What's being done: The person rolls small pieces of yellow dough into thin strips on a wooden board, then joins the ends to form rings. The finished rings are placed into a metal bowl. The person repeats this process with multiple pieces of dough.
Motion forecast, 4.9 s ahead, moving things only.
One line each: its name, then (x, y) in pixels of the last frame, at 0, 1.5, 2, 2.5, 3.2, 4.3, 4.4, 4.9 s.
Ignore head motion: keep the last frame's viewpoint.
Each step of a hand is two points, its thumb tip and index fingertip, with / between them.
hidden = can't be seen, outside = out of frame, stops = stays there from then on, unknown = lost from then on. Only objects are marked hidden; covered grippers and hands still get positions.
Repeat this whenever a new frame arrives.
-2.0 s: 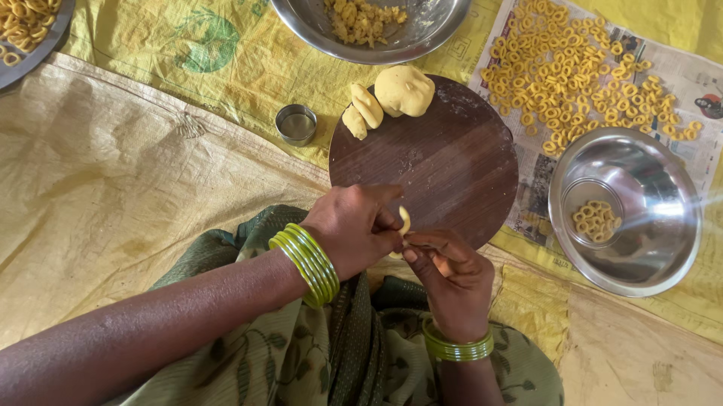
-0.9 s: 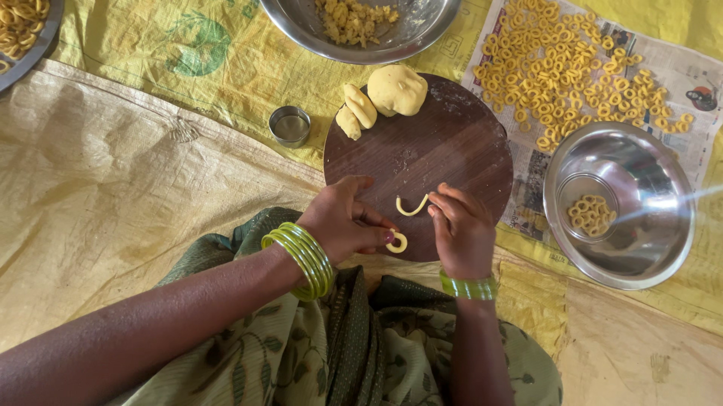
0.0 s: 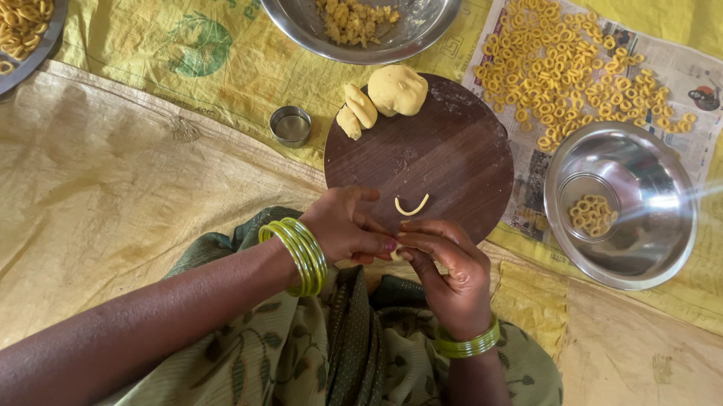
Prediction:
small yellow dough ring: (396, 253) (388, 263) (405, 271) (420, 233) (452, 205) stops
thin yellow dough strip / ring: (411, 211) (411, 211) (411, 211) (411, 211) (394, 205) (379, 234) (384, 235) (390, 227)
left hand: (390, 243)/(372, 195) (385, 259)/(377, 184) (396, 271)/(393, 198) (393, 253)/(381, 183) (376, 241)/(374, 220) (368, 212)/(374, 217) (377, 214)/(380, 211) (391, 215)/(389, 196)
right hand: (403, 250)/(401, 239) (415, 263)/(407, 243) (429, 263)/(421, 242) (437, 242)/(435, 230) (392, 207)/(397, 200) (402, 228)/(399, 219) (405, 227)/(403, 218) (406, 236)/(403, 219)

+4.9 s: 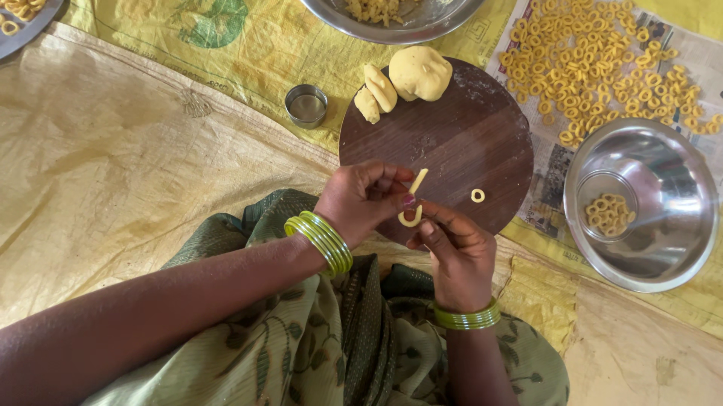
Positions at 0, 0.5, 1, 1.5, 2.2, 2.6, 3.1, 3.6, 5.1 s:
thin yellow dough strip / ring: (411, 212) (410, 214) (409, 219) (409, 223) (412, 222) (412, 225) (410, 227) (408, 229) (411, 238)
tiny yellow dough scrap: hidden hidden hidden hidden hidden hidden hidden (430, 190) (412, 175)
left hand: (411, 200)/(410, 181) (410, 203)/(408, 157) (409, 212)/(414, 139) (404, 208)/(415, 129) (404, 216)/(411, 124) (413, 223)/(423, 128) (408, 219)/(424, 128) (399, 224)/(404, 135) (401, 231)/(378, 168)
right hand: (426, 222)/(423, 204) (419, 224)/(421, 207) (415, 227)/(418, 211) (415, 233)/(419, 218) (423, 228)/(428, 217) (421, 231)/(424, 218) (417, 226)/(420, 211) (430, 203)/(434, 190) (419, 245)/(420, 224)

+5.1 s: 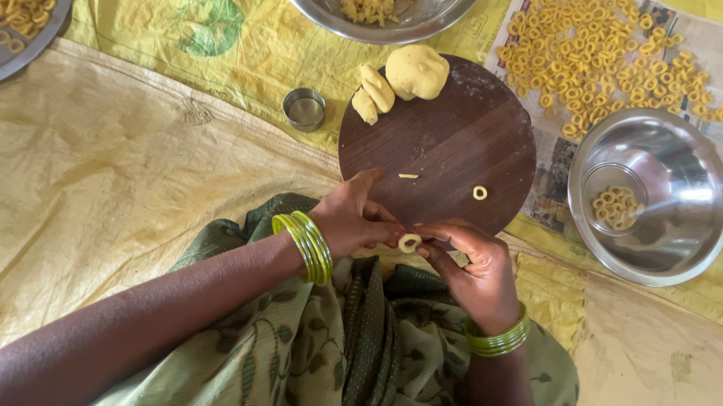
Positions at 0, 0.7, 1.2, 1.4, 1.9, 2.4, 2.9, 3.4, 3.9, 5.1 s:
thin yellow dough strip / ring: (409, 242) (407, 230) (424, 211) (509, 193) (493, 192) stops
tiny yellow dough scrap: (408, 176) (408, 176) (408, 176) (408, 176) (408, 176) (404, 165) (411, 173) (418, 180) (423, 187) hidden
thick yellow dough strip: hidden hidden hidden hidden hidden hidden (374, 83) (410, 178) (415, 197) (415, 197)
left hand: (400, 235)/(376, 171) (396, 229)/(378, 190) (393, 226)/(367, 180) (393, 235)/(372, 196) (390, 234)/(376, 194) (382, 254)/(371, 207) (393, 282)/(393, 234) (395, 288)/(396, 243) (394, 290)/(394, 246) (389, 292)/(393, 256)
right hand: (418, 248)/(418, 227) (435, 238)/(434, 215) (438, 213)/(432, 205) (506, 189)/(510, 185) (448, 184)/(447, 176) (408, 171)/(411, 165) (383, 102)/(381, 92) (425, 182)/(423, 172) (444, 198)/(443, 188) (491, 200)/(498, 188)

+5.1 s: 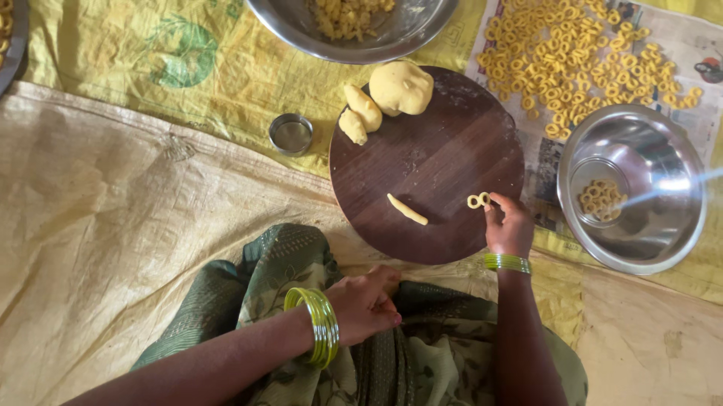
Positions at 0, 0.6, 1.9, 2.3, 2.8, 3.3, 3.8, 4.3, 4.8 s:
small yellow dough ring: (473, 202) (473, 202) (473, 202) (473, 202) (473, 202) (473, 202) (473, 202) (479, 201) (579, 205)
thin yellow dough strip / ring: (483, 198) (483, 198) (483, 198) (483, 198) (578, 194) hidden hidden hidden hidden
steel bowl with dough rings: (631, 189) (631, 189) (610, 206) (615, 198) stops
left hand: (400, 319)/(397, 277) (394, 312)/(394, 279) (393, 305)/(394, 277) (389, 302)/(392, 275) (376, 299)/(388, 274) (380, 292)/(388, 274) (384, 299)/(390, 275) (383, 301)/(392, 274) (365, 310)/(386, 276)
right hand: (486, 202)/(491, 190) (491, 198)/(488, 189) (516, 216)/(514, 211) (496, 190)/(488, 186) (575, 200)/(589, 191) (568, 217)/(564, 206) (526, 195)/(518, 187) (488, 198)/(479, 194) (580, 207)/(585, 201)

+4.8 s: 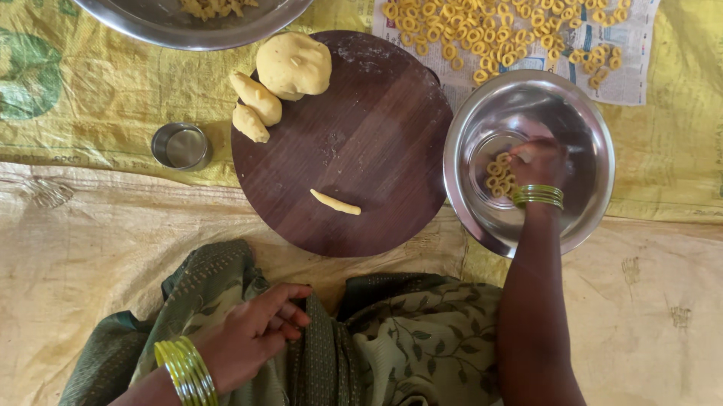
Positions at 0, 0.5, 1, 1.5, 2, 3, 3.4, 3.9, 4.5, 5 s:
thick yellow dough strip: (336, 203) (336, 203) (336, 203) (336, 203) (336, 203) (284, 228) (99, 312) (99, 312) (99, 312) (292, 143)
left hand: (286, 340)/(309, 292) (281, 342)/(313, 290) (279, 342)/(311, 291) (278, 342)/(306, 291) (275, 344)/(308, 293) (274, 298)/(294, 264) (260, 317)/(254, 306) (221, 333)/(204, 316) (256, 305)/(266, 261) (263, 306)/(254, 295)
right hand: (511, 158)/(515, 151) (511, 154)/(512, 147) (506, 154)/(506, 148) (506, 158)/(504, 154) (547, 157)/(544, 145) (343, 205)/(337, 190) (354, 227)/(351, 210) (338, 252)/(336, 239) (349, 199)/(349, 183) (348, 102)/(387, 55)

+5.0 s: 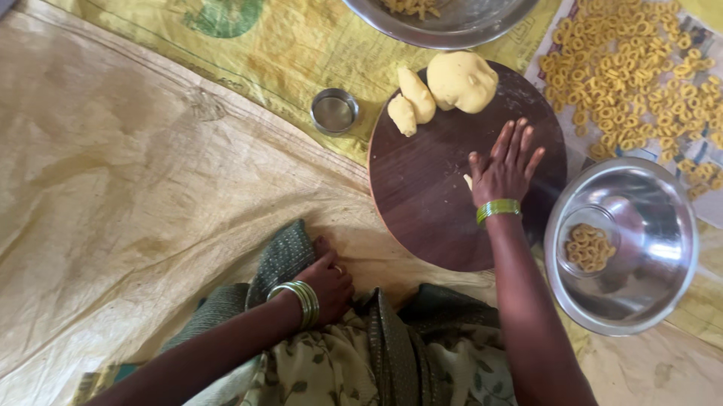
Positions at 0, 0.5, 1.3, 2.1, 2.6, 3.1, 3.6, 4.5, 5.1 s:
thick yellow dough strip: (469, 182) (448, 207) (429, 230) (452, 194) (428, 200) (446, 251) (412, 219) (423, 208) (405, 224)
left hand: (347, 307)/(338, 295) (342, 304)/(333, 292) (337, 332)/(329, 318) (339, 336)/(328, 323) (341, 332)/(334, 319) stops
right hand: (467, 151)/(511, 122) (399, 200)/(428, 158) (479, 227)/(510, 190) (455, 170)/(490, 144) (419, 204)/(447, 163) (385, 259)/(404, 209) (403, 240)/(435, 198) (424, 215)/(449, 173) (412, 247)/(431, 189)

